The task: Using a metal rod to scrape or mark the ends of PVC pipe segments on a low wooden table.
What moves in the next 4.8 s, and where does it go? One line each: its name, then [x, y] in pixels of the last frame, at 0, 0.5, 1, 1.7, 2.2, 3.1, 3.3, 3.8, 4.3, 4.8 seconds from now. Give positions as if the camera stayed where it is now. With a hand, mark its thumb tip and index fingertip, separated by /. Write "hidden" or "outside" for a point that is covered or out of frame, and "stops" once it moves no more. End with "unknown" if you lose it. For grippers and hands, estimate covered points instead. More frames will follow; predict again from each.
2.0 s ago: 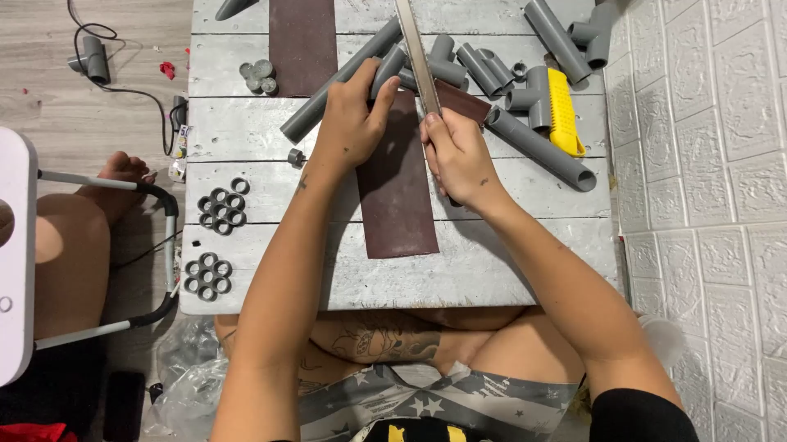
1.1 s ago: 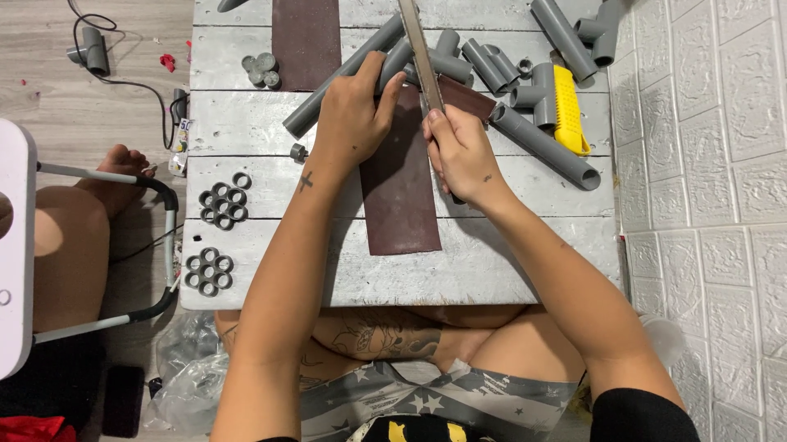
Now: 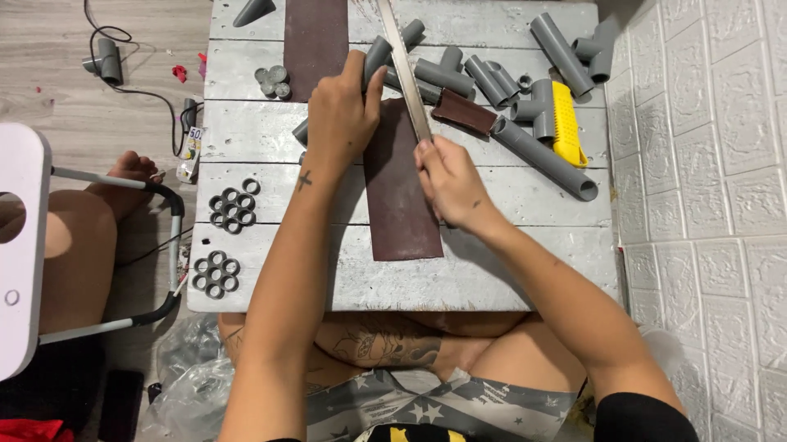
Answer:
metal saw blade with black handle: [412, 96] [407, 94] [406, 95] [404, 101] [402, 88] [404, 99] [406, 96] [406, 99] [393, 113] [385, 113]
short gray PVC pipe segment: [373, 64] [369, 66] [369, 68] [364, 62] [369, 67] [363, 59] [367, 64] [367, 79] [335, 57] [332, 48]
left hand: [379, 72]/[364, 73] [376, 73]/[359, 76] [375, 75]/[362, 77] [372, 67]/[358, 76] [380, 74]/[362, 82] [370, 73]/[361, 71] [374, 73]/[366, 74] [377, 91]/[366, 92] [346, 62]/[341, 64] [345, 52]/[344, 62]
right hand: [424, 143]/[419, 168] [421, 142]/[418, 167] [419, 142]/[414, 167] [415, 146]/[413, 173] [417, 138]/[414, 163] [417, 144]/[414, 171] [425, 136]/[417, 163] [423, 138]/[418, 167] [418, 151]/[412, 181] [403, 155]/[401, 183]

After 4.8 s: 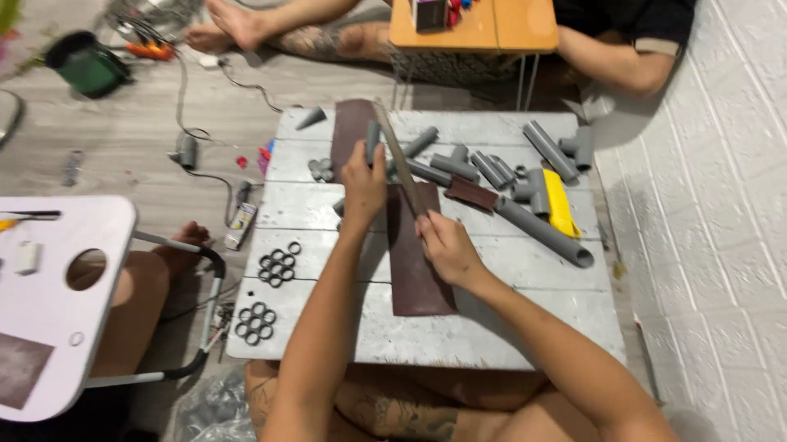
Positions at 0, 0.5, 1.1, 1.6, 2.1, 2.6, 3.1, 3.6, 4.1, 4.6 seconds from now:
metal saw blade with black handle: [409, 187] [410, 185] [438, 162] [445, 164] [443, 165] [441, 166] [439, 169] [441, 169] [436, 172] [432, 175]
short gray PVC pipe segment: [371, 142] [343, 135] [408, 162] [411, 162] [414, 162] [412, 161] [412, 162] [414, 162] [396, 151] [400, 154]
left hand: [381, 144]/[379, 152] [355, 135]/[351, 140] [413, 165]/[421, 176] [419, 167]/[425, 169] [420, 167]/[419, 165] [418, 166]/[411, 162] [420, 164]/[411, 170] [418, 166]/[409, 173] [400, 154]/[396, 166] [404, 158]/[401, 168]
right hand: [424, 219]/[421, 242] [430, 220]/[425, 245] [448, 202]/[437, 221] [453, 201]/[441, 219] [451, 201]/[441, 218] [451, 202]/[441, 220] [450, 201]/[440, 218] [452, 199]/[441, 217] [447, 204]/[434, 221] [444, 207]/[434, 224]

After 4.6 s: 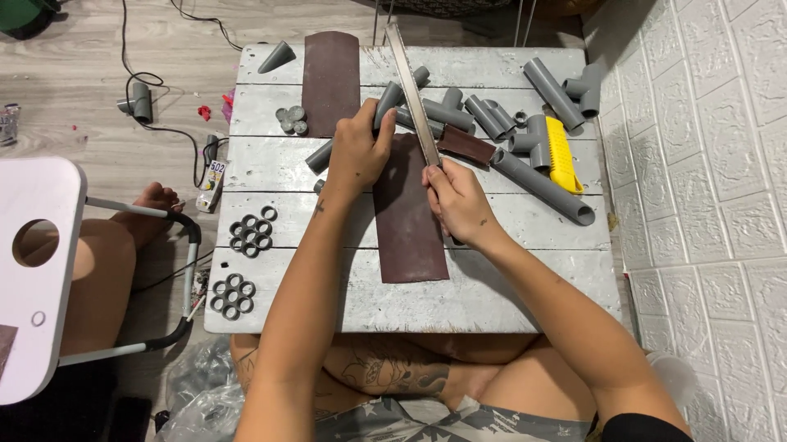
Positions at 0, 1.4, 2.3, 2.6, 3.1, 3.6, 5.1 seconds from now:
short gray PVC pipe segment: [385, 106] [382, 105] [389, 115] [388, 119] [394, 119] [384, 108] [331, 83]
left hand: [390, 110]/[386, 122] [389, 108]/[390, 119] [396, 114]/[398, 129] [398, 116]/[397, 131] [402, 121]/[396, 126] [390, 110]/[389, 121] [331, 80]/[353, 96]

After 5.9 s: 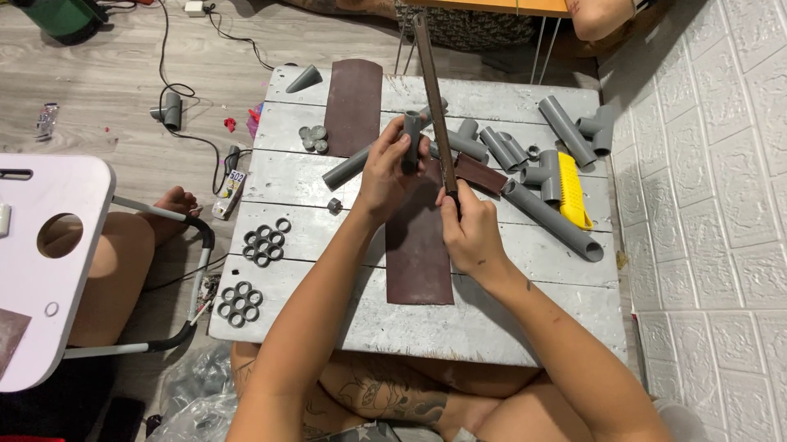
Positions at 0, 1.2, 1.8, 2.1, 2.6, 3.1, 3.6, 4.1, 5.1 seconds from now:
metal saw blade with black handle: [441, 138] [432, 168] [436, 184] stops
short gray PVC pipe segment: [411, 141] [398, 152] [417, 152] [423, 159] [437, 168] [427, 174] [422, 171] [422, 172] [429, 190]
small folded brown sandpaper: [481, 176] [481, 176] [476, 174] [492, 151] [465, 158] [455, 169] [476, 159] [454, 177] [456, 190]
left hand: [406, 133]/[422, 114] [433, 146]/[426, 152] [429, 160]/[432, 145] [426, 163]/[432, 156] [440, 182]/[455, 169] [441, 178]/[449, 181] [443, 165]/[440, 183] [450, 178]/[442, 180] [452, 204]/[429, 206]
right hand: [449, 196]/[439, 209] [451, 206]/[466, 201] [477, 186]/[495, 171] [506, 162]/[506, 150] [473, 169]/[468, 165] [468, 183]/[448, 169] [479, 174]/[477, 141] [459, 186]/[455, 173] [456, 190]/[446, 179]

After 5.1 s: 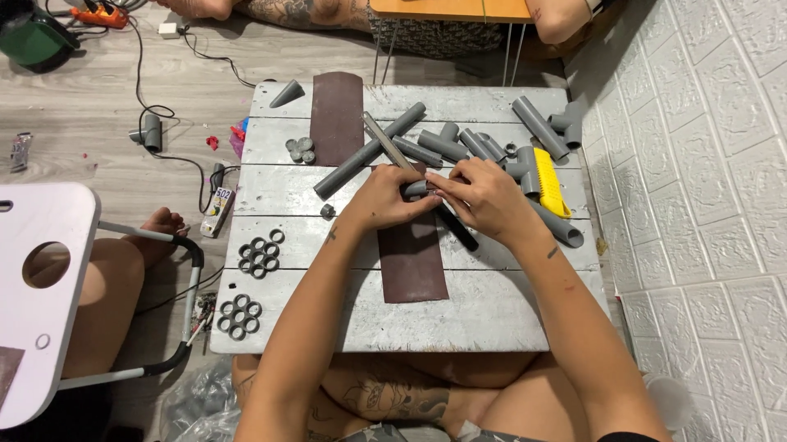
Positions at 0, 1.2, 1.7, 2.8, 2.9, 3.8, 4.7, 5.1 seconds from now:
metal saw blade with black handle: [419, 180] [419, 180] [419, 180] [418, 130] [414, 139] [419, 145] [419, 152] [417, 155]
short gray PVC pipe segment: [412, 189] [409, 188] [402, 164] [400, 164] [401, 165] [400, 162] [397, 158] [394, 156]
small folded brown sandpaper: [438, 185] [441, 187] [476, 149] [475, 131] stops
left hand: [435, 200]/[413, 204] [418, 198]/[428, 189] [415, 170]/[418, 152] [397, 151]/[419, 145] [402, 152]/[421, 148] [405, 152]/[422, 151] [403, 146]/[414, 162] [401, 141]/[411, 159]
right hand: [437, 187]/[428, 177] [442, 186]/[440, 180] [479, 156]/[481, 153] [429, 193]/[423, 193] [427, 195]/[420, 195] [431, 197]/[420, 198] [431, 194]/[419, 214] [431, 196]/[419, 215]

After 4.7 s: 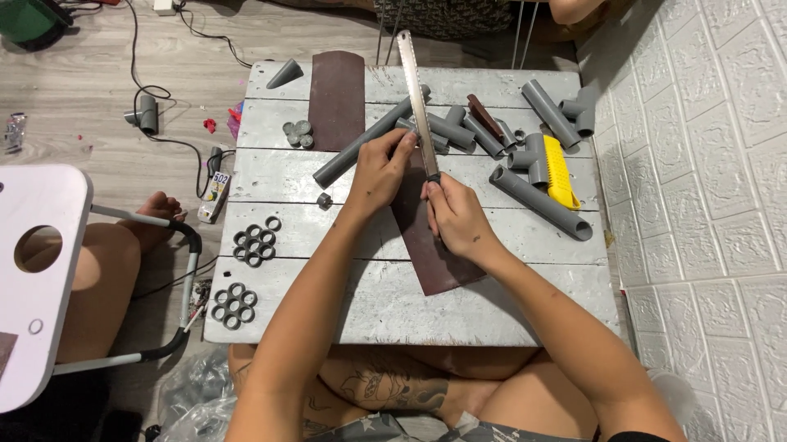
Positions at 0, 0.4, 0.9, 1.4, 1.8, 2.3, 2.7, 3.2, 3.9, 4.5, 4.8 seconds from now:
metal saw blade with black handle: [425, 139] [424, 141] [396, 173] [380, 179] [418, 145] [423, 138] [420, 139] [404, 155] [402, 161] [384, 173] [380, 172]
short gray PVC pipe segment: [402, 145] [399, 143] [356, 127] [302, 108] [388, 141] [404, 148] [402, 146] [384, 138] [383, 141] [357, 128] [347, 126]
left hand: [409, 132]/[420, 150] [407, 127]/[417, 146] [354, 106]/[369, 131] [293, 88]/[320, 108] [385, 122]/[402, 137] [403, 131]/[413, 153] [405, 129]/[412, 148] [380, 120]/[395, 138] [379, 122]/[396, 140] [346, 109]/[366, 124] [337, 106]/[356, 118]
right hand: [437, 184]/[424, 204] [437, 185]/[424, 205] [414, 214]/[406, 235] [403, 233]/[399, 250] [428, 190]/[417, 211] [434, 190]/[419, 207] [427, 188]/[412, 206] [417, 201]/[407, 217] [410, 206]/[400, 219] [396, 221]/[390, 233] [398, 221]/[396, 238]

